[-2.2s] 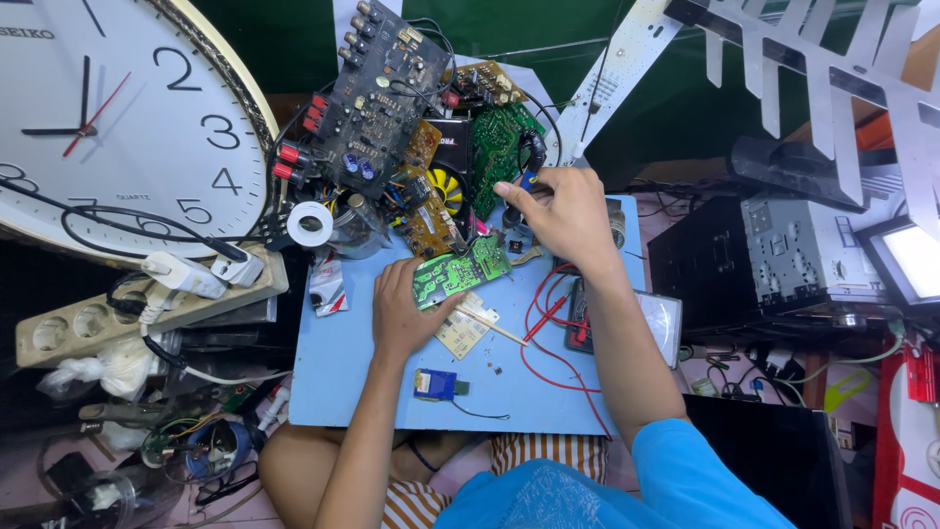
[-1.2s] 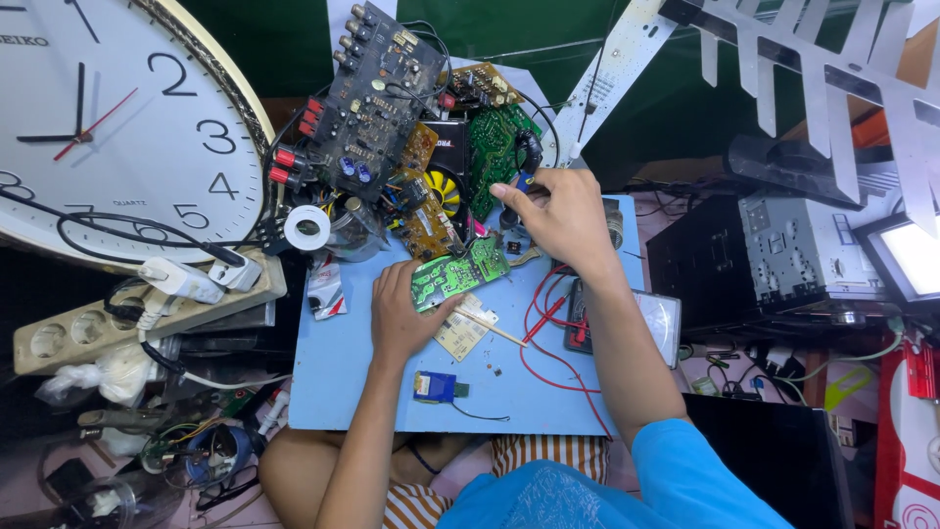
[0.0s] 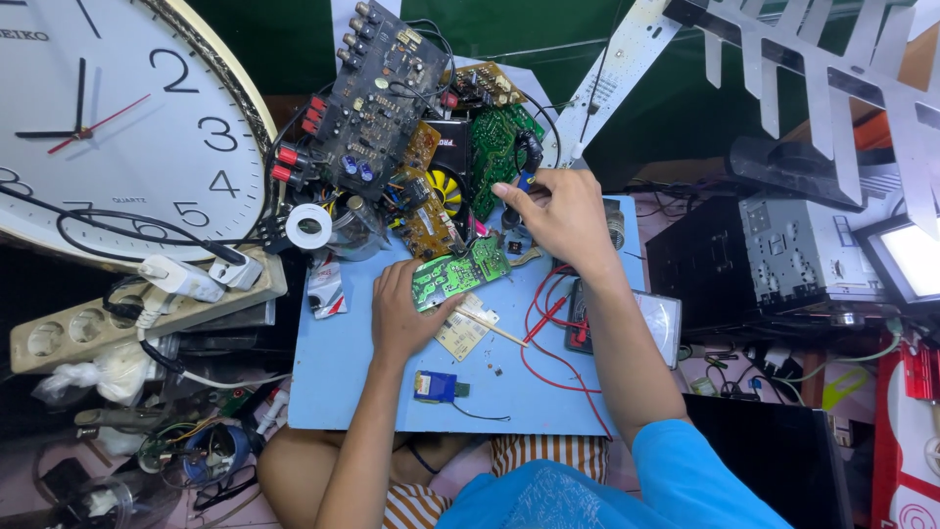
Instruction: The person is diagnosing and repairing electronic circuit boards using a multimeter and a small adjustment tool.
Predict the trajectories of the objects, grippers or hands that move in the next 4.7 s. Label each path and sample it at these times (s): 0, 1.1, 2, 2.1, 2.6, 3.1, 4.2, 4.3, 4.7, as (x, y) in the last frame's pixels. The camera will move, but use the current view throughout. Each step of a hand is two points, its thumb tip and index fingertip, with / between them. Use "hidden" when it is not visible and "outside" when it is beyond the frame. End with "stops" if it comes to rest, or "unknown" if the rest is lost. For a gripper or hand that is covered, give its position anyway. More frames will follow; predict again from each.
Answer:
right hand: (507, 186)/(524, 205) (508, 181)/(537, 212) (522, 195)/(530, 214) (517, 193)/(526, 208) (505, 191)/(519, 200) (504, 206)/(513, 196) stops

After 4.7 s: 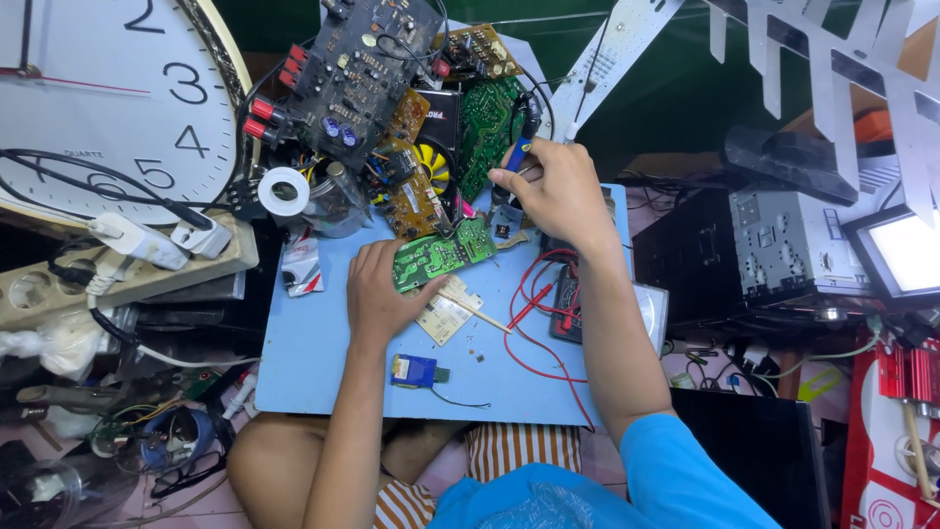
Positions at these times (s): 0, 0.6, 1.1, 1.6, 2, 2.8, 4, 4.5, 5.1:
right hand: (497, 177)/(507, 170) (504, 183)/(514, 177) (506, 177)/(512, 170) (493, 179)/(498, 169) (499, 146)/(502, 157) (501, 138)/(500, 163) (500, 136)/(499, 163) (494, 149)/(496, 172) (496, 152)/(497, 171)

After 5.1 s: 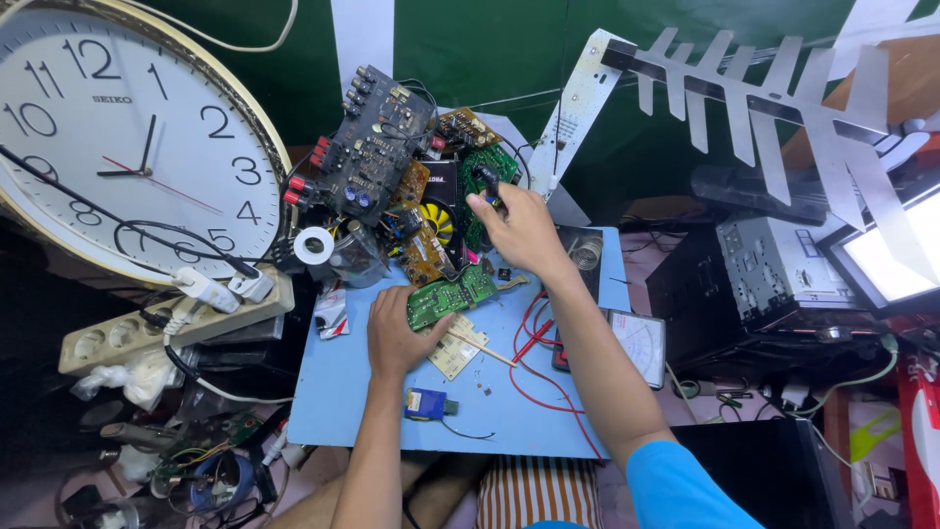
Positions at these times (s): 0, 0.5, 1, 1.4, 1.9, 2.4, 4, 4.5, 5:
left hand: (453, 317)/(419, 292) (454, 316)/(419, 292) (454, 314)/(419, 291) (455, 313)/(420, 288) (452, 312)/(420, 283) (433, 296)/(413, 283) unknown
right hand: (478, 200)/(482, 216) (476, 202)/(481, 212) (476, 200)/(482, 214) (482, 191)/(490, 211) (480, 193)/(487, 209) (479, 192)/(488, 208) (482, 190)/(491, 205) (480, 186)/(485, 204) (482, 186)/(498, 205)

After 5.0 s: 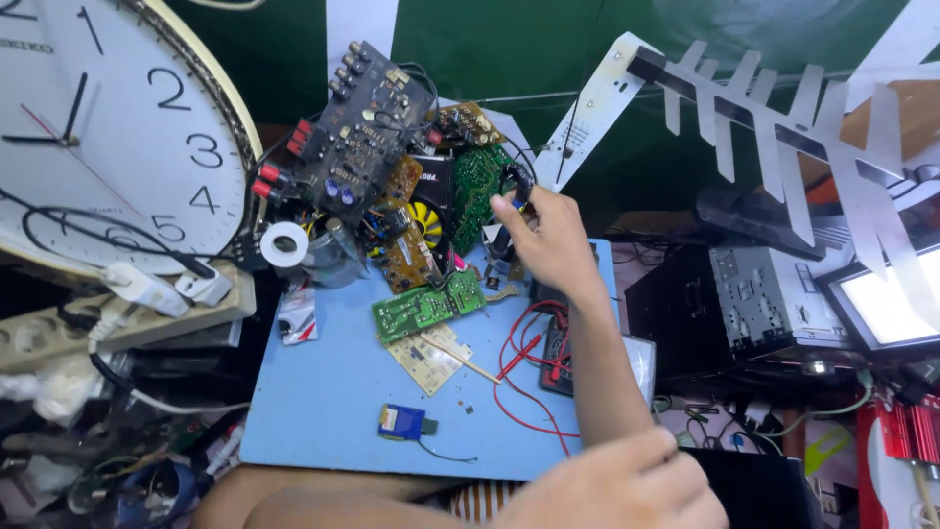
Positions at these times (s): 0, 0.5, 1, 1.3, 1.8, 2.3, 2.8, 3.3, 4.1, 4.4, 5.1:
blue-handled soldering iron: (513, 209) (511, 212) (505, 214) (500, 216) stops
left hand: (701, 508)/(680, 518) (416, 299)/(402, 291) (436, 329)/(396, 288) (441, 339)/(398, 288) (437, 335)/(400, 291) stops
right hand: (494, 199)/(507, 219) (498, 201)/(501, 220) (496, 204)/(501, 223) (489, 208)/(494, 227) (492, 203)/(494, 223) (483, 203)/(485, 224) (482, 204)/(486, 222) (472, 221)/(481, 231) (484, 228)/(492, 237) (476, 215)/(483, 221) (479, 213)/(486, 219)

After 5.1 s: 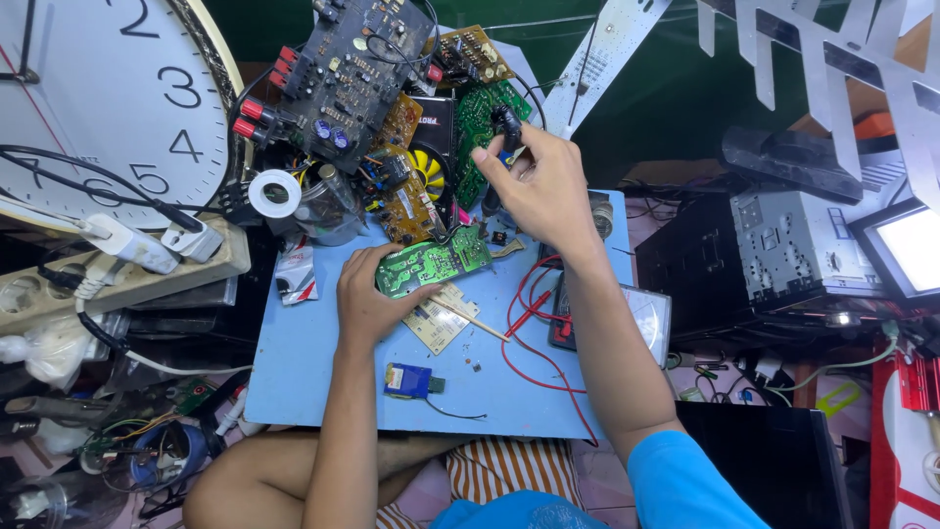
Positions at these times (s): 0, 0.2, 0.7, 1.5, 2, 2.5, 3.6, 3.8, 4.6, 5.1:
right hand: (482, 150)/(489, 157) (480, 157)/(488, 167) (478, 165)/(490, 182) (479, 167)/(491, 181) (478, 171)/(489, 177) (484, 167)/(492, 163) (480, 166)/(507, 158) (487, 159)/(503, 154) (491, 151)/(499, 148) (491, 159)/(500, 156)

